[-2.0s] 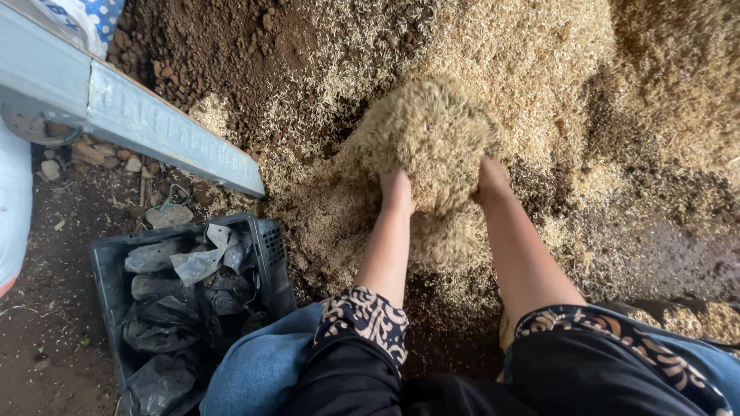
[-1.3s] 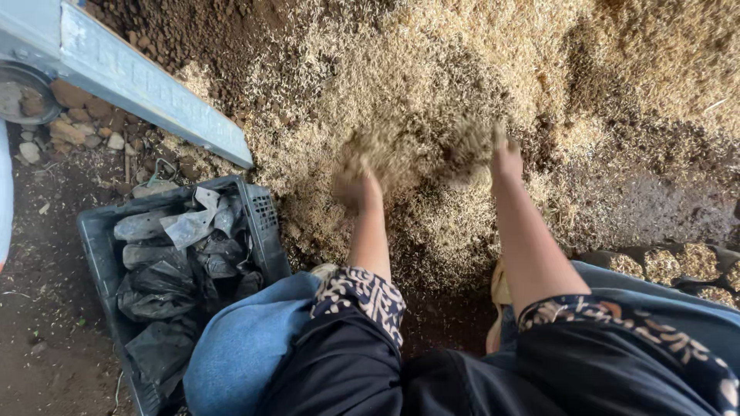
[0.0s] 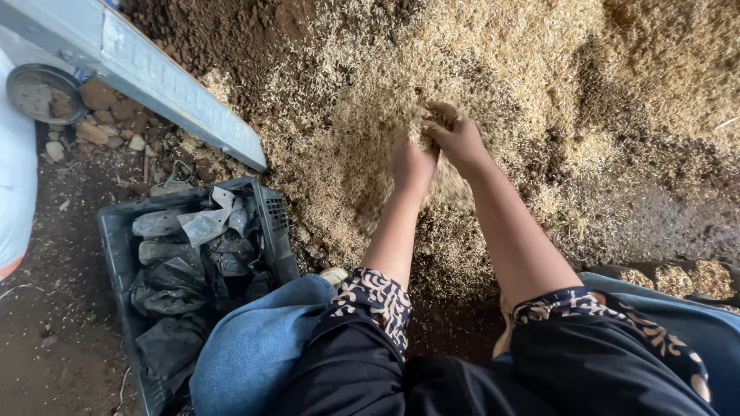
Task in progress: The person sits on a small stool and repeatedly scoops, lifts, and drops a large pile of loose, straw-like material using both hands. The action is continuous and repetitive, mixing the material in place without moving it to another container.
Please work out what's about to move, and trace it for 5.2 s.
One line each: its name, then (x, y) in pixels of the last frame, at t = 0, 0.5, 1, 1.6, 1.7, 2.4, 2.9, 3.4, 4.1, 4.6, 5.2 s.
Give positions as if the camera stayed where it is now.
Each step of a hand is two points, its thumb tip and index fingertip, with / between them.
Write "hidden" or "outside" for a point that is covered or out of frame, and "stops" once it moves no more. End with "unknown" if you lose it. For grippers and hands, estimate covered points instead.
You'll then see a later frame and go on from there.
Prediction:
rice husk and soil mixture: (422, 133) (428, 140) (426, 149) (426, 151) (427, 153) (430, 178) (436, 157) (433, 168) (438, 170) (437, 92) (435, 129)
left hand: (433, 138)/(414, 118) (434, 147)/(430, 132) (422, 147)/(426, 162) (423, 149)/(425, 157) (413, 151)/(412, 155) (406, 185)/(385, 210) (410, 137)/(395, 138) (430, 155)/(418, 159) (415, 193)/(399, 216) (405, 100)/(369, 88) (416, 145)/(401, 129)
right hand: (428, 126)/(433, 108) (446, 137)/(432, 133) (425, 156)/(429, 146) (445, 137)/(439, 139) (444, 139)/(441, 136) (451, 184)/(461, 195) (455, 141)/(486, 118) (445, 154)/(441, 155) (446, 191)/(467, 202) (476, 43)/(497, 32) (444, 143)/(462, 110)

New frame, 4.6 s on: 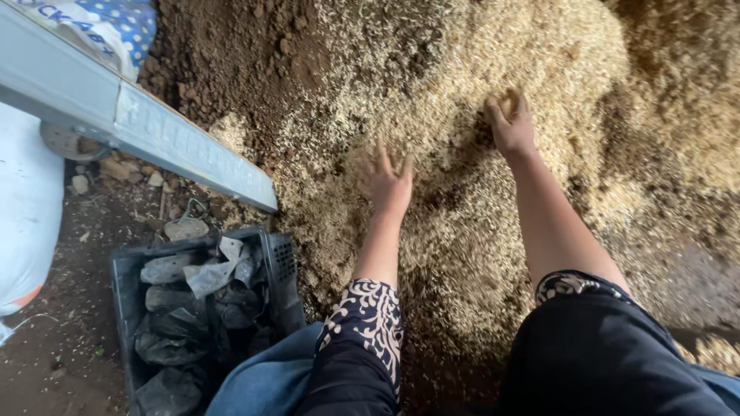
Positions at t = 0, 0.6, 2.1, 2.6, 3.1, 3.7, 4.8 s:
rice husk and soil mixture: (445, 144) (443, 179) (448, 173) (444, 205) (437, 199) (454, 175) (444, 204)
left hand: (412, 153)/(376, 138) (424, 195)/(408, 178) (435, 190)/(416, 164) (343, 217)/(312, 230) (361, 212)/(341, 226) (398, 175)/(401, 177) (371, 230)/(358, 227)
right hand: (485, 99)/(507, 86) (452, 195)/(471, 161) (458, 152)/(475, 143) (528, 180)/(550, 184) (508, 163)/(510, 172) (494, 140)/(482, 143) (515, 171)/(516, 182)

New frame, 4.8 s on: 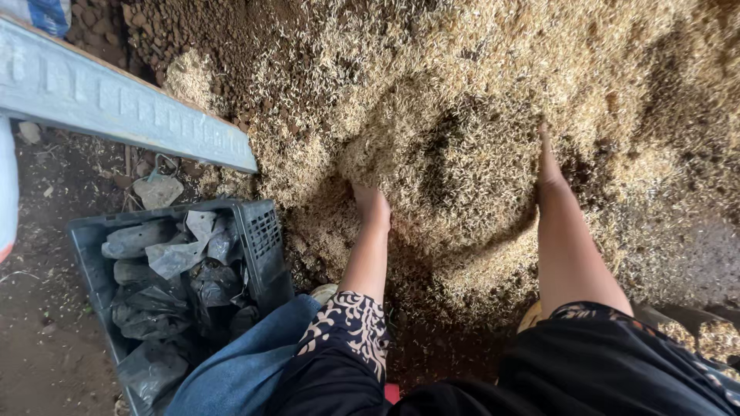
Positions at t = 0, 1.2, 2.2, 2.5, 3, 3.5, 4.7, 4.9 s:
rice husk and soil mixture: (453, 162) (465, 139) (458, 170) (452, 168) (453, 168) (460, 149) (454, 216) (457, 201)
left hand: (369, 188)/(354, 183) (396, 139)/(409, 147) (361, 177)/(328, 187) (373, 169)/(340, 184) (371, 162)/(365, 184) (402, 147)/(397, 163) (368, 232)/(335, 226) (369, 220)/(342, 220)
right hand: (544, 129)/(541, 138) (483, 123)/(519, 102) (553, 146)/(568, 158) (530, 136)/(538, 157) (530, 133)/(525, 142) (518, 119)/(482, 126) (527, 234)/(554, 245) (524, 225)/(538, 232)

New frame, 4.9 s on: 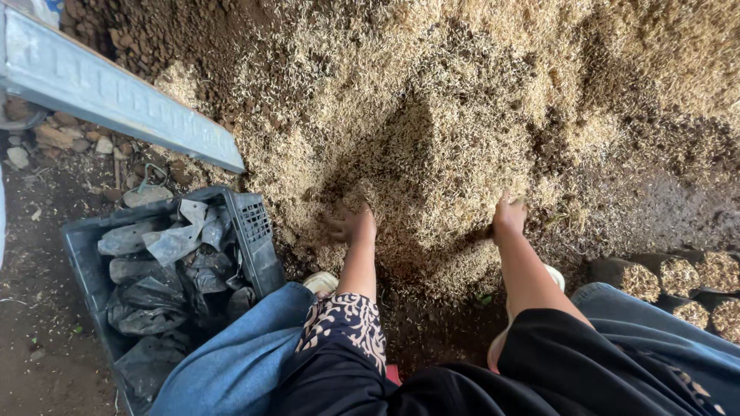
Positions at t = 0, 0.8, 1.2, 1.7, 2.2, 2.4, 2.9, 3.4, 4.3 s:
rice husk and soil mixture: (439, 173) (447, 166) (447, 142) (450, 142) (438, 180) (436, 177) (444, 164) (433, 141) (439, 138)
left hand: (360, 196)/(336, 202) (393, 172)/(396, 178) (386, 153)/(399, 160) (423, 138)/(420, 119) (373, 202)/(346, 209) (393, 207)/(370, 220) (404, 172)/(401, 175) (360, 143)/(348, 146) (358, 157)/(333, 163)
right hand: (503, 191)/(518, 198) (489, 154)/(468, 152) (483, 119)/(469, 118) (488, 124)/(506, 96) (486, 224)/(513, 195) (466, 211)/(486, 213) (499, 153)/(489, 159) (526, 103)/(535, 111) (509, 102)/(500, 107)

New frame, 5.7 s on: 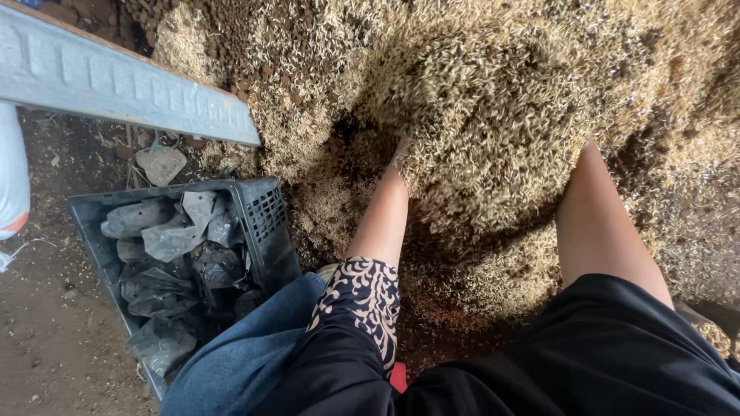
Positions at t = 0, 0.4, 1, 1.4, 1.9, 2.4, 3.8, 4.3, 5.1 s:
rice husk and soil mixture: (491, 121) (505, 105) (506, 159) (484, 199) (473, 154) (482, 143) (491, 200) (469, 180) (486, 152)
left hand: (433, 118)/(449, 127) (456, 97)/(461, 100) (479, 156)/(478, 133) (473, 187)/(447, 135) (409, 128)/(363, 140) (428, 128)/(401, 142) (487, 157)/(482, 148) (382, 151)/(346, 153) (430, 138)/(400, 143)
right hand: (535, 87)/(544, 66) (555, 74)/(575, 51) (541, 169)/(581, 130) (503, 187)/(532, 153) (530, 91)/(555, 112) (530, 82)/(534, 91) (503, 175)/(498, 153) (562, 117)/(583, 122) (530, 98)/(539, 86)

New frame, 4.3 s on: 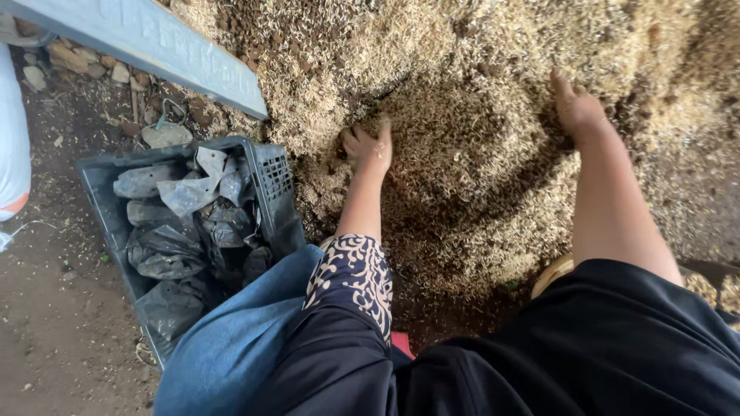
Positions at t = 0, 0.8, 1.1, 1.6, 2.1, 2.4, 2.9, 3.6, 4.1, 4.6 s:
rice husk and soil mixture: (468, 139) (483, 110) (481, 97) (483, 108) (475, 141) (465, 155) (470, 177) (480, 134) (484, 130) (482, 73)
left hand: (387, 112)/(351, 122) (432, 96)/(402, 112) (442, 99)/(421, 109) (444, 120)/(446, 109) (452, 120)/(449, 118) (460, 118)/(441, 113) (461, 132)/(453, 109) (404, 118)/(369, 119) (417, 98)/(400, 116) (445, 80)/(428, 96)
right hand: (551, 69)/(570, 81) (522, 48)/(529, 50) (526, 54)/(529, 60) (520, 93)/(524, 81) (504, 132)/(509, 103) (464, 136)/(472, 96) (491, 134)/(484, 118) (566, 74)/(574, 96) (560, 49)/(554, 60) (536, 62)/(559, 34)

